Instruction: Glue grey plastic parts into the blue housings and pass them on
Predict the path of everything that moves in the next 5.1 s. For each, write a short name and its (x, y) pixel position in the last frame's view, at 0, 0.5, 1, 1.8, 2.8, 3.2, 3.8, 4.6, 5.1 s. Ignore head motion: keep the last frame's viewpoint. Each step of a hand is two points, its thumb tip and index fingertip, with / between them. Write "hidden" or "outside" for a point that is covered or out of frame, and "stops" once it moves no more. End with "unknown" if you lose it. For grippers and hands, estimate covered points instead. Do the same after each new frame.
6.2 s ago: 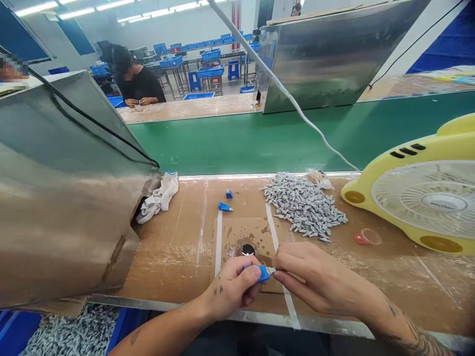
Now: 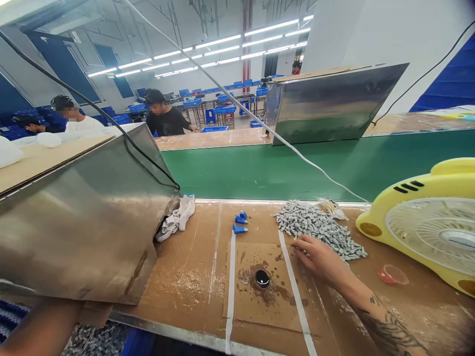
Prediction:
handful of blue housings: hidden hidden (141, 325) (209, 253) (205, 250) stops
blue plastic housing: hidden hidden hidden hidden (244, 250) (250, 261) (246, 268) (252, 270) (254, 277)
small grey plastic part: hidden hidden hidden (306, 271) (289, 277) (284, 285) (273, 279) (267, 279) (260, 271)
right hand: (296, 248)/(291, 250) (298, 253)/(293, 254) (302, 260)/(298, 259) (306, 266)/(301, 262) (286, 277)/(285, 272) (285, 289)/(280, 279) (276, 282)/(272, 283) (272, 282)/(270, 284) (265, 274)/(262, 275)

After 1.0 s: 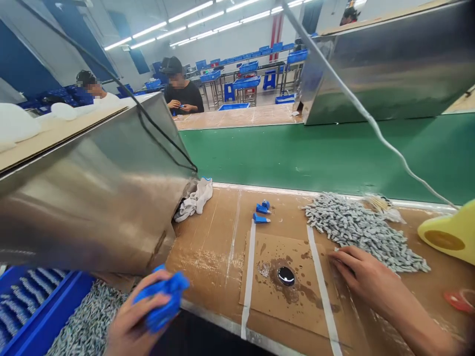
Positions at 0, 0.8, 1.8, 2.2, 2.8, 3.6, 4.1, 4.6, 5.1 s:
handful of blue housings: (162, 300) (227, 240) (223, 236) stops
blue plastic housing: hidden hidden (266, 242) (273, 255) (268, 261) (275, 265) (277, 272) (259, 265) (252, 256)
small grey plastic part: hidden (345, 277) (323, 281) (319, 292) (304, 282) (296, 280) (290, 272) (261, 266) (252, 257)
left hand: (189, 290)/(192, 282) (238, 252)/(241, 244) (267, 243)/(269, 244) (274, 256)/(275, 259) (273, 264)/(273, 256) (279, 269)/(279, 265) (283, 281)/(284, 272) (259, 245)/(264, 251) (249, 237)/(258, 240)
right hand: (335, 261)/(329, 259) (346, 273)/(338, 265) (318, 280)/(316, 273) (318, 294)/(312, 283) (306, 284)/(301, 284) (301, 283)/(297, 285) (295, 275)/(291, 276) (267, 274)/(258, 266) (254, 260)/(250, 260)

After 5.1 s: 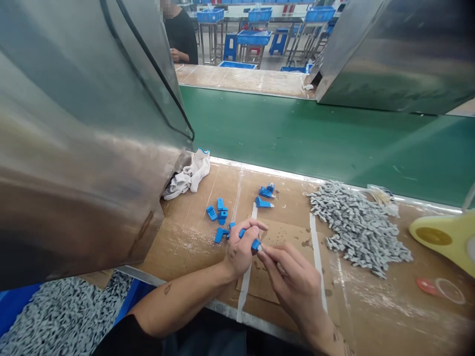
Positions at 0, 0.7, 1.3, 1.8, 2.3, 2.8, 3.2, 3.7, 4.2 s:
blue plastic housing: (251, 241) (269, 210) stops
small grey plastic part: (260, 248) (278, 210) (278, 210) (278, 210) (278, 210) (278, 210) (278, 210) (278, 210) hidden
blue plastic housing: hidden (225, 228) (286, 236) (275, 233) (273, 235) (264, 238) (263, 240) (256, 244) (286, 204)
small grey plastic part: hidden hidden (327, 241) (319, 277) (303, 274) (292, 255) (272, 244) (263, 247) (295, 205)
left hand: (257, 225)/(265, 229) (226, 238)/(230, 234) (296, 241)/(285, 230) (286, 242)/(280, 225) (285, 232)/(278, 233) (271, 227)/(269, 228) (266, 230)/(266, 232) (255, 229)/(260, 238) (236, 240)/(239, 233)
right hand: (264, 253)/(259, 253) (293, 209)/(288, 208) (332, 243)/(330, 247) (325, 280)/(313, 274) (309, 277)/(299, 277) (301, 262)/(295, 259) (278, 249)/(270, 246) (264, 249)/(257, 246) (296, 206)/(288, 206)

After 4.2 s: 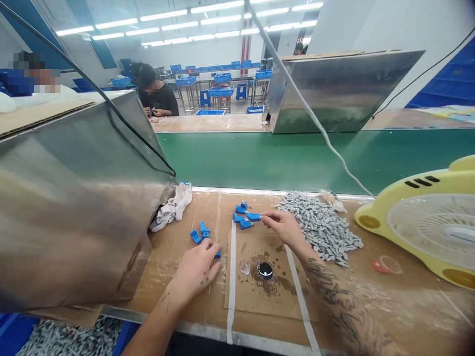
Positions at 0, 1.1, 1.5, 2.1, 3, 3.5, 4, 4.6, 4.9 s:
blue plastic housing: (217, 253) (235, 245) (238, 246) (239, 249) (240, 250) (240, 246) (242, 249) (242, 254) (237, 240)
small grey plastic part: hidden (301, 239) (303, 247) (288, 264) (271, 259) (257, 250) (248, 248) (244, 251) (245, 238)
left hand: (218, 256)/(221, 250) (239, 239)/(240, 244) (242, 239)/(244, 245) (245, 239)/(245, 247) (246, 238)/(244, 246) (243, 232)/(243, 244) (247, 237)/(244, 247) (247, 242)/(240, 252) (243, 233)/(240, 239)
right hand: (261, 217)/(258, 219) (306, 245)/(302, 246) (307, 249)/(302, 246) (293, 266)/(290, 269) (277, 263)/(278, 268) (264, 252)/(264, 257) (257, 251)/(257, 258) (251, 255)/(244, 256) (252, 243)/(245, 238)

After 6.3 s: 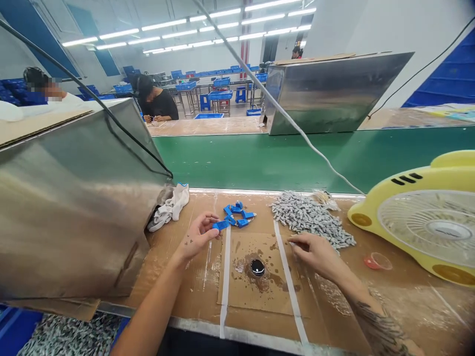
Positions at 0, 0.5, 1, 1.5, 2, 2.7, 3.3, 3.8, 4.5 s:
blue plastic housing: (220, 225) (234, 239) (237, 244) (238, 247) (243, 253) (226, 251) (244, 227) (251, 227) (251, 227)
small grey plastic part: (291, 242) (284, 266) (273, 267) (265, 270) (260, 255) (227, 253) (253, 228) (257, 225) (257, 225)
blue plastic housing: hidden (192, 235) (192, 235) (192, 235) (192, 235) (192, 235) (192, 235) (189, 238) (242, 238)
left hand: (220, 230)/(219, 220) (241, 244)/(241, 240) (245, 247)/(244, 249) (247, 253)/(244, 251) (251, 262)/(250, 255) (228, 239)/(231, 240) (221, 227)/(221, 214) (191, 242)/(194, 238) (246, 236)/(244, 235)
right hand: (296, 245)/(288, 242) (281, 269)/(286, 267) (274, 269)/(271, 270) (266, 271)/(263, 270) (262, 255)/(260, 254) (229, 258)/(224, 257) (252, 229)/(253, 230) (262, 223)/(259, 222) (304, 250)/(300, 253)

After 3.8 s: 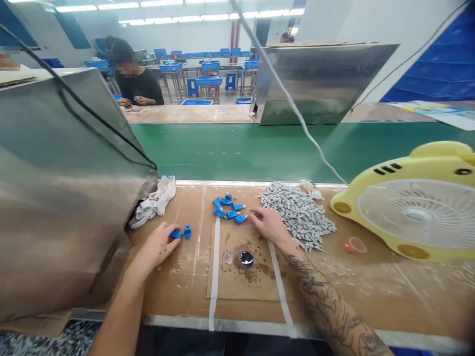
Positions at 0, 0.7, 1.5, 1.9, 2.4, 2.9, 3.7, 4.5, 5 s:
blue plastic housing: (176, 233) (231, 232) (224, 238) (219, 242) (216, 233) (218, 238) (220, 241) (221, 239) (224, 244)
small grey plastic part: hidden (283, 238) (261, 250) (254, 254) (250, 259) (226, 241) (225, 245) (229, 239) (225, 238)
left hand: (178, 238)/(182, 233) (236, 230)/(233, 229) (228, 231)/(231, 237) (223, 237)/(228, 233) (223, 222)/(227, 230) (224, 225)/(224, 239) (223, 229)/(224, 243) (220, 232)/(231, 239) (235, 252)/(238, 249)
right hand: (251, 215)/(248, 213) (290, 239)/(287, 242) (265, 253)/(259, 249) (256, 256)/(255, 252) (257, 260)/(250, 263) (235, 245)/(228, 243) (225, 248)/(234, 260) (228, 241)/(237, 259) (277, 242)/(281, 253)

